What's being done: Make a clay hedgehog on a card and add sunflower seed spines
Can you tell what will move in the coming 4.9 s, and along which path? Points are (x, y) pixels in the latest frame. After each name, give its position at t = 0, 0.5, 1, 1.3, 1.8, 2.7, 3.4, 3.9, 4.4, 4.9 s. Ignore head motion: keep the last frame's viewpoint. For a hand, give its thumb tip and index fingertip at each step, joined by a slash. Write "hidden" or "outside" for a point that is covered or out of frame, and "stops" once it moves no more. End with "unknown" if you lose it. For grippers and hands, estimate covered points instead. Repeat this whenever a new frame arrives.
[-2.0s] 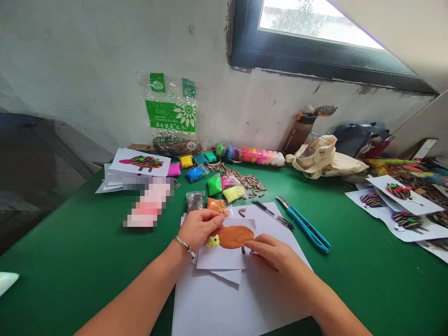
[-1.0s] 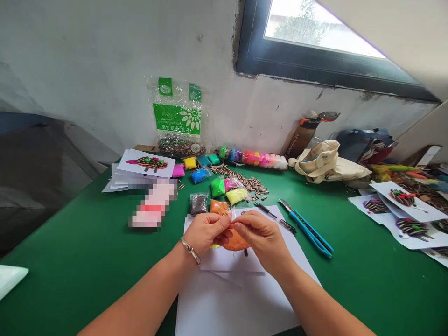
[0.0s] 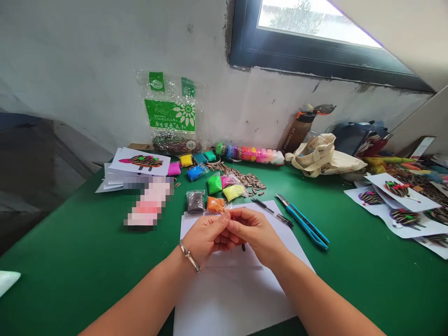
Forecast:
left hand: (235, 212)/(238, 233) (232, 209)/(239, 230) (235, 213)/(240, 227) (235, 212)/(241, 223) (235, 215)/(240, 226) (235, 216)/(238, 229) (235, 217)/(236, 228) (234, 216)/(234, 226) (226, 208)/(225, 216) (224, 207)/(224, 215)
right hand: (228, 221)/(223, 219) (233, 220)/(224, 220) (232, 225)/(227, 230) (237, 217)/(231, 221) (235, 220)/(228, 222) (235, 221)/(228, 223) (233, 220)/(226, 221) (232, 220)/(227, 221) (235, 222)/(233, 230) (236, 246)/(232, 260)

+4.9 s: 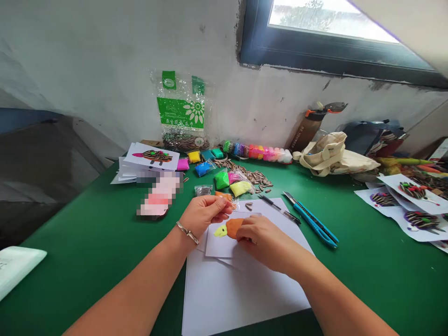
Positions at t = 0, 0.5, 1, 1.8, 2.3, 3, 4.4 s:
left hand: (233, 199)/(232, 207) (233, 200)/(232, 207) (228, 200)/(229, 209) (224, 235)/(226, 244) (226, 248)/(234, 245) (226, 252)/(233, 252) (227, 253)/(235, 251)
right hand: (243, 238)/(239, 251) (244, 237)/(240, 244) (250, 235)/(244, 245) (246, 248)/(235, 243) (245, 248)/(237, 247) (244, 248)/(235, 245) (247, 243)/(234, 239)

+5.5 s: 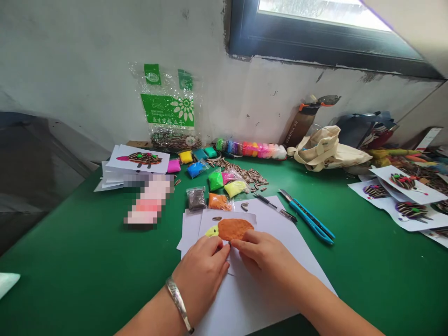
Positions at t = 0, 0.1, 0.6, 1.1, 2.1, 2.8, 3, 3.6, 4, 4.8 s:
left hand: (224, 259)/(232, 254) (224, 259)/(232, 256) (224, 260)/(231, 261) (224, 261)/(230, 262) (224, 259)/(230, 263) (224, 258)/(234, 252) (224, 257)/(232, 251) (224, 256)/(233, 251) (224, 256)/(232, 250) (224, 260)/(231, 258)
right hand: (243, 251)/(234, 252) (243, 250)/(234, 252) (243, 253)/(233, 254) (240, 258)/(235, 259) (242, 253)/(232, 250) (244, 252)/(233, 246) (242, 254)/(232, 244) (246, 249)/(232, 242) (245, 251)/(231, 245) (243, 258)/(238, 260)

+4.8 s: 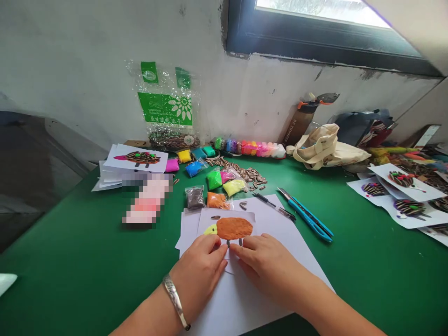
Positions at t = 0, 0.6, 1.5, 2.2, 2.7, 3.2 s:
left hand: (222, 259)/(229, 256) (222, 255)/(233, 244) (222, 257)/(234, 245) (220, 258)/(232, 243) stops
right hand: (241, 257)/(236, 258) (257, 247)/(244, 247) (251, 249)/(241, 249) (252, 249)/(244, 255) (251, 251)/(248, 259) (253, 253)/(249, 260)

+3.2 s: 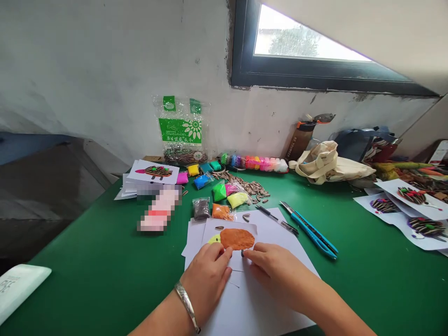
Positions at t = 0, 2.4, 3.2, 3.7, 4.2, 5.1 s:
striped sunflower seed: (246, 216) (246, 216) (246, 216) (245, 215) (247, 201) (248, 217)
left hand: (226, 266)/(235, 249) (216, 219)/(222, 219) (212, 212)/(218, 212) (217, 215)/(222, 214) (217, 221)/(222, 219) (218, 232)/(223, 237)
right hand: (255, 263)/(251, 270) (230, 274)/(233, 276) (254, 208)/(246, 211) (249, 215)/(249, 222) (251, 205)/(247, 208) (253, 219)/(248, 222)

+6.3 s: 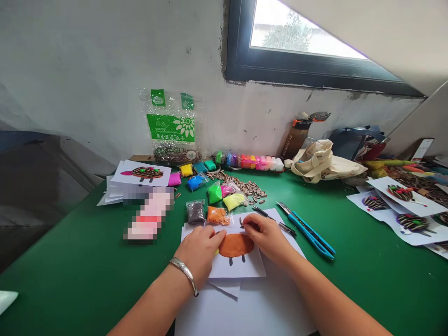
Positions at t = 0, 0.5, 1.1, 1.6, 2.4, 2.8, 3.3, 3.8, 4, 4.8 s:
striped sunflower seed: (243, 226) (243, 225) (252, 231) (245, 235) (245, 225) (222, 235) hidden hidden hidden hidden
left hand: (206, 252)/(226, 237) (206, 249)/(225, 236) (203, 249)/(221, 238) (203, 253)/(223, 238) (200, 248)/(220, 237) (202, 250)/(218, 249) (204, 252)/(214, 256) (210, 251)/(216, 256) (208, 252)/(217, 255) (206, 254)/(219, 252)
right hand: (248, 226)/(243, 229) (249, 227)/(243, 229) (256, 229)/(252, 232) (251, 233)/(249, 241) (251, 226)/(246, 230) (226, 232)/(221, 239) (227, 238)/(225, 248) (225, 239)/(222, 247) (225, 238)/(222, 246) (226, 237)/(230, 249)

